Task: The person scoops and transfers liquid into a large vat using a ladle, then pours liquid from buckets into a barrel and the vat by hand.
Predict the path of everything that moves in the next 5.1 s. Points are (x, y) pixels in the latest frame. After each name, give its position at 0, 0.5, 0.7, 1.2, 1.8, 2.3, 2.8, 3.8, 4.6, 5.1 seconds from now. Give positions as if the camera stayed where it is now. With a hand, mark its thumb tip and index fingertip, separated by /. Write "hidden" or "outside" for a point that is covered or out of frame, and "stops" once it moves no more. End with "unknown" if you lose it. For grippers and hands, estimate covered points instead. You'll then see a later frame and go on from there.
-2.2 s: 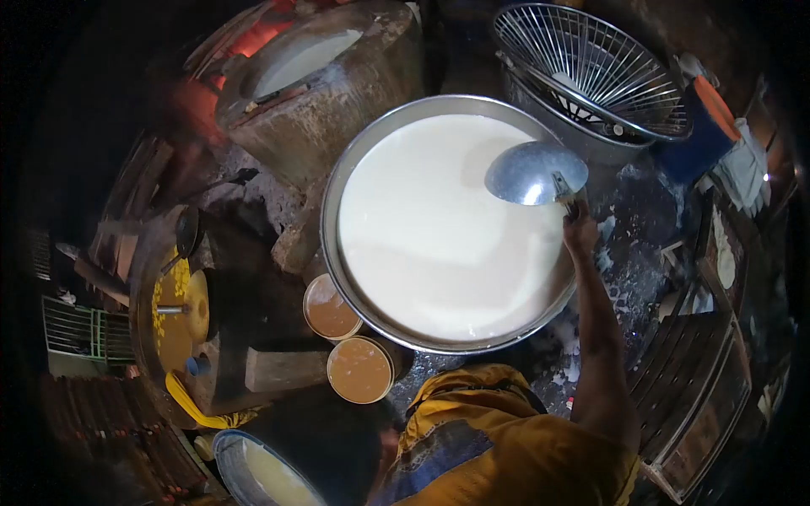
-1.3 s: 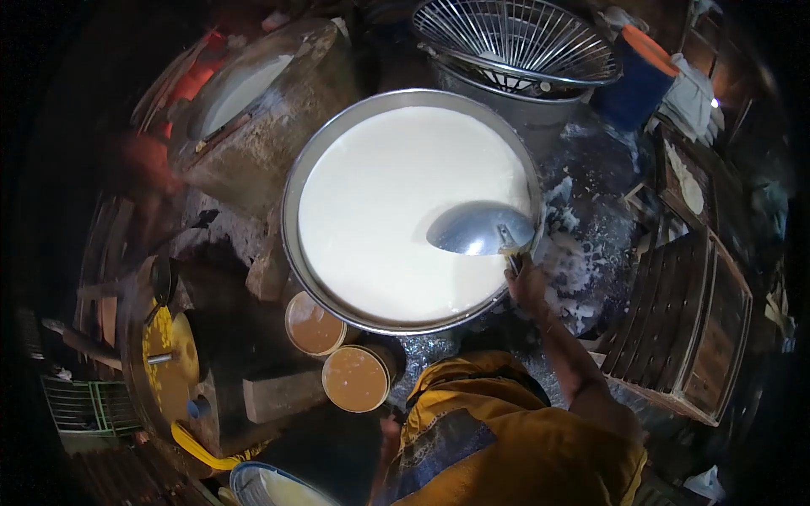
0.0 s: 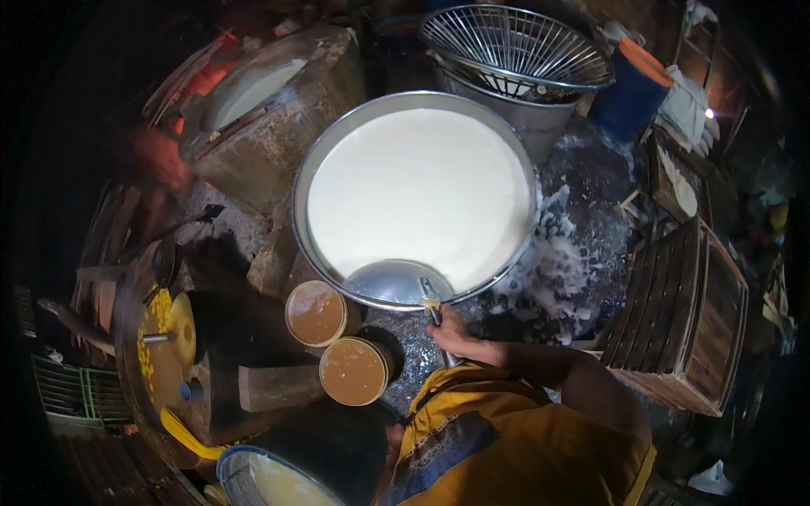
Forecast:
large metal ladle: (400, 286) (357, 280) (318, 278) (314, 300) (311, 279) (325, 272) (329, 263) (335, 253) stops
left hand: (408, 418)/(411, 418) (413, 419)/(413, 416) (411, 414)/(410, 409) (404, 408)/(407, 405) (405, 405)/(408, 402) stops
right hand: (430, 326)/(439, 313) (396, 333)/(401, 321) (379, 335)/(382, 324) (373, 322)/(367, 304) (382, 308)/(379, 300) (387, 299)/(390, 296) (390, 294)/(396, 293) (394, 288)/(401, 290) stops

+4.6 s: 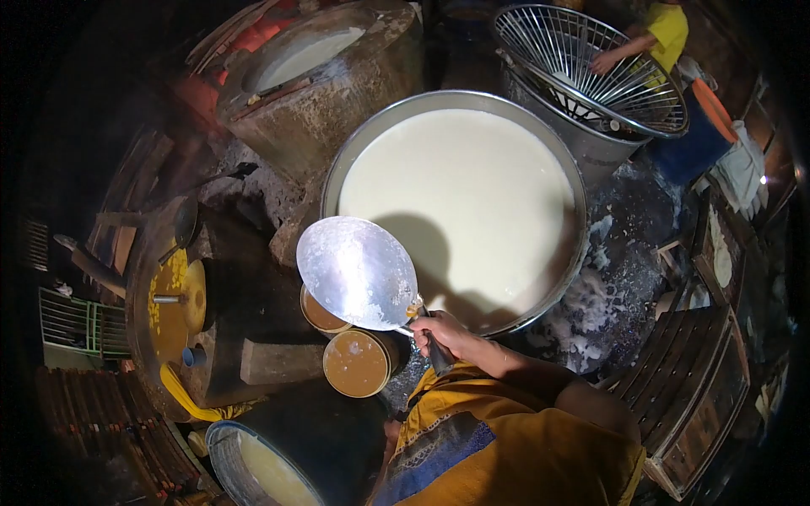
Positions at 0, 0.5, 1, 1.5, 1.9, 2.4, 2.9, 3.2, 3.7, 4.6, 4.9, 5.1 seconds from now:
large metal ladle: (359, 276) (359, 274) (275, 303) (197, 395) (214, 460) (299, 473) (287, 503) (261, 484) (276, 331) (426, 174) (422, 165) (423, 162)
left hand: (401, 411)/(401, 410) (404, 414)/(403, 412) (395, 434)/(402, 437) outside outside outside outside outside outside (383, 406)/(382, 402) (392, 400)/(390, 393) (394, 384)/(390, 376)
right hand: (413, 325)/(421, 332) (412, 320)/(421, 326) (361, 351)/(361, 350) (266, 429)/(268, 425) (255, 462)/(255, 459) (318, 465)/(318, 463) (305, 500)/(303, 495) (289, 489)/(289, 485) (341, 351)/(346, 350) (450, 217)/(453, 217) (441, 207)/(444, 208) (442, 201)/(446, 203)

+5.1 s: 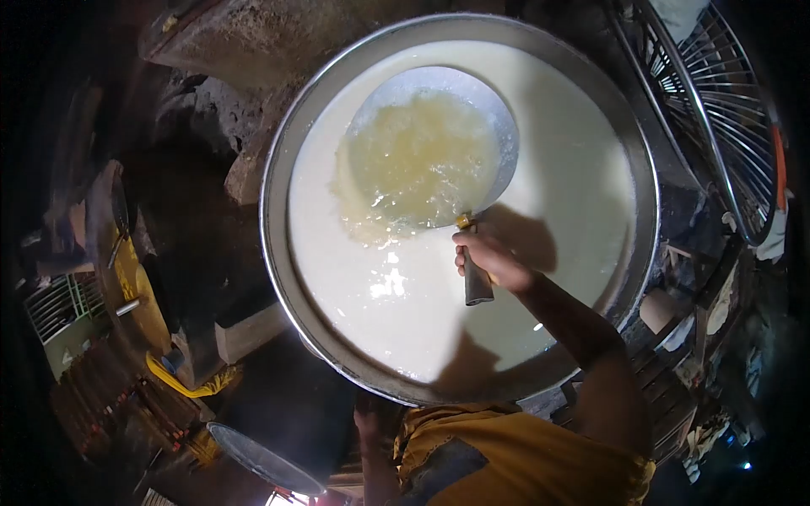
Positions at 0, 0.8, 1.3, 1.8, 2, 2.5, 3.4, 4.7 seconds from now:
large metal ladle: (433, 152) (596, 168) (567, 341) (352, 342) (374, 355) (462, 376) (616, 373) (587, 301)
left hand: (373, 405)/(368, 392) (369, 399)/(369, 392) (367, 408)/(367, 402) (376, 417)/(376, 416) (376, 416)/(377, 417) (363, 402)/(364, 400) (374, 399)/(374, 395) (362, 395)/(365, 397)
right hand: (455, 239)/(460, 242) (582, 257)/(583, 256) (587, 390)/(612, 391) (411, 369)/(424, 358) (425, 382)/(437, 372) (499, 409)/(509, 405) (645, 415)/(660, 405) (606, 351)/(620, 349)

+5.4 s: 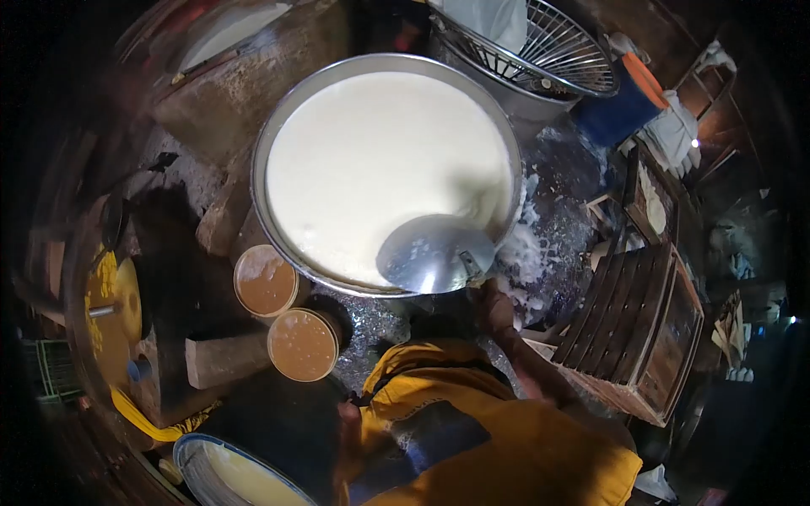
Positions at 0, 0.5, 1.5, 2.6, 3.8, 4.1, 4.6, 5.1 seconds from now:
large metal ladle: (437, 256) (356, 269) (338, 75) (311, 197) (453, 253) (494, 235) (569, 194) (543, 174)
left hand: (351, 395)/(353, 395) (345, 403)/(347, 401) (372, 403)/(364, 402) (372, 396)/(366, 395) (358, 383)/(361, 382) (358, 384)/(359, 383) (357, 375)/(360, 377) (340, 384)/(337, 385)
right hand: (476, 294)/(482, 291) (402, 309)/(407, 301) (331, 112)/(341, 114) (342, 236)/(350, 223) (502, 276)/(500, 259) (549, 252)/(545, 234) (633, 194)/(622, 178) (617, 191)/(616, 160)

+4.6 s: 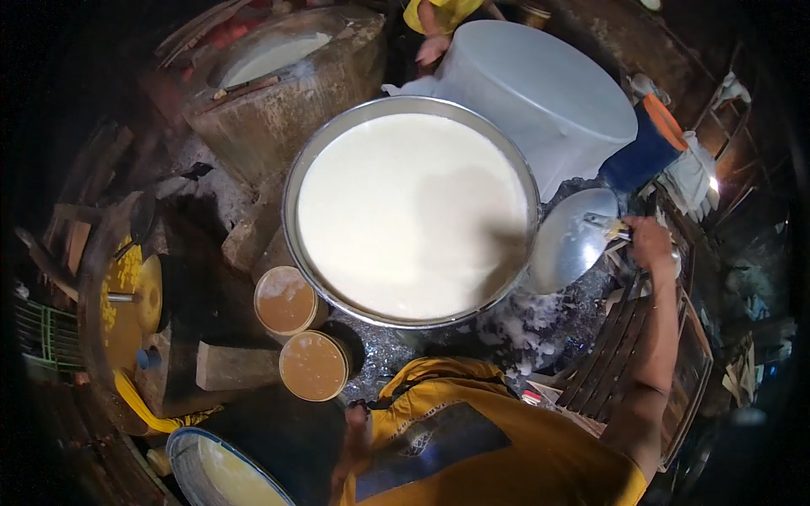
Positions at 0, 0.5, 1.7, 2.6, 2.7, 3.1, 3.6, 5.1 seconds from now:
large metal ladle: (575, 239) (549, 219) (307, 326) (320, 371) (320, 371) (339, 393) (433, 416) (547, 343)
left hand: (362, 400)/(365, 401) (344, 406)/(341, 407) (256, 485)/(253, 488) (257, 484)/(256, 486) (256, 483)/(255, 486) (255, 483)/(251, 490) (260, 489)/(255, 491) (417, 467)/(419, 468)
right hand: (636, 238)/(626, 223) (617, 235)/(618, 206) (341, 351)/(342, 343) (356, 389)/(358, 387) (357, 391)/(360, 391) (390, 419)/(396, 422) (472, 456)/(482, 459) (540, 361)/(541, 363)

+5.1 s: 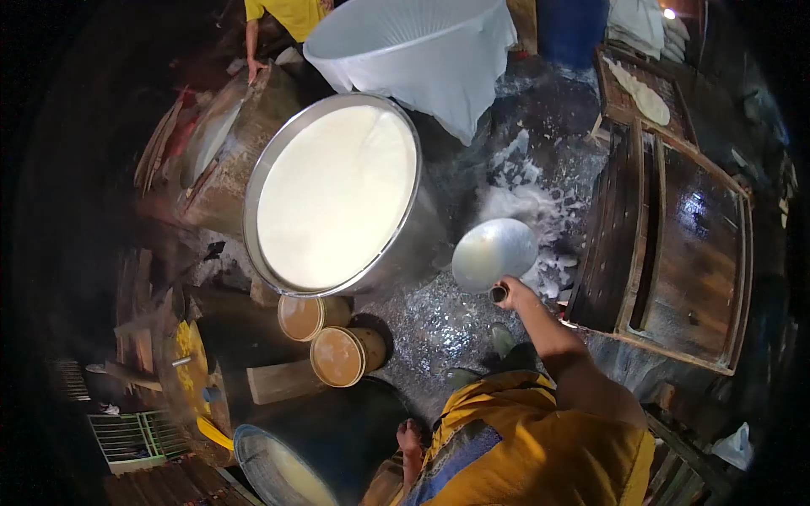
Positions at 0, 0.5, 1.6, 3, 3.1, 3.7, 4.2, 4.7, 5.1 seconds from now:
large metal ladle: (495, 257) (497, 221) (538, 171) (260, 217) (263, 221) (259, 226) (264, 231) hidden hidden
left hand: (408, 420)/(412, 421) (424, 433)/(427, 433) (441, 431)/(438, 428) (330, 357)/(334, 356) (326, 358)/(330, 357) (388, 386)/(393, 387) (335, 384)/(335, 391) (312, 367)/(321, 372) (314, 365)/(323, 371)
right hand: (497, 278)/(497, 280) (494, 269)/(493, 268) (523, 217)/(540, 219) (238, 220)/(231, 217) (237, 221)/(232, 220) (232, 267)/(228, 264) (351, 347)/(353, 341) (356, 344)/(359, 338) (364, 346)/(360, 341)

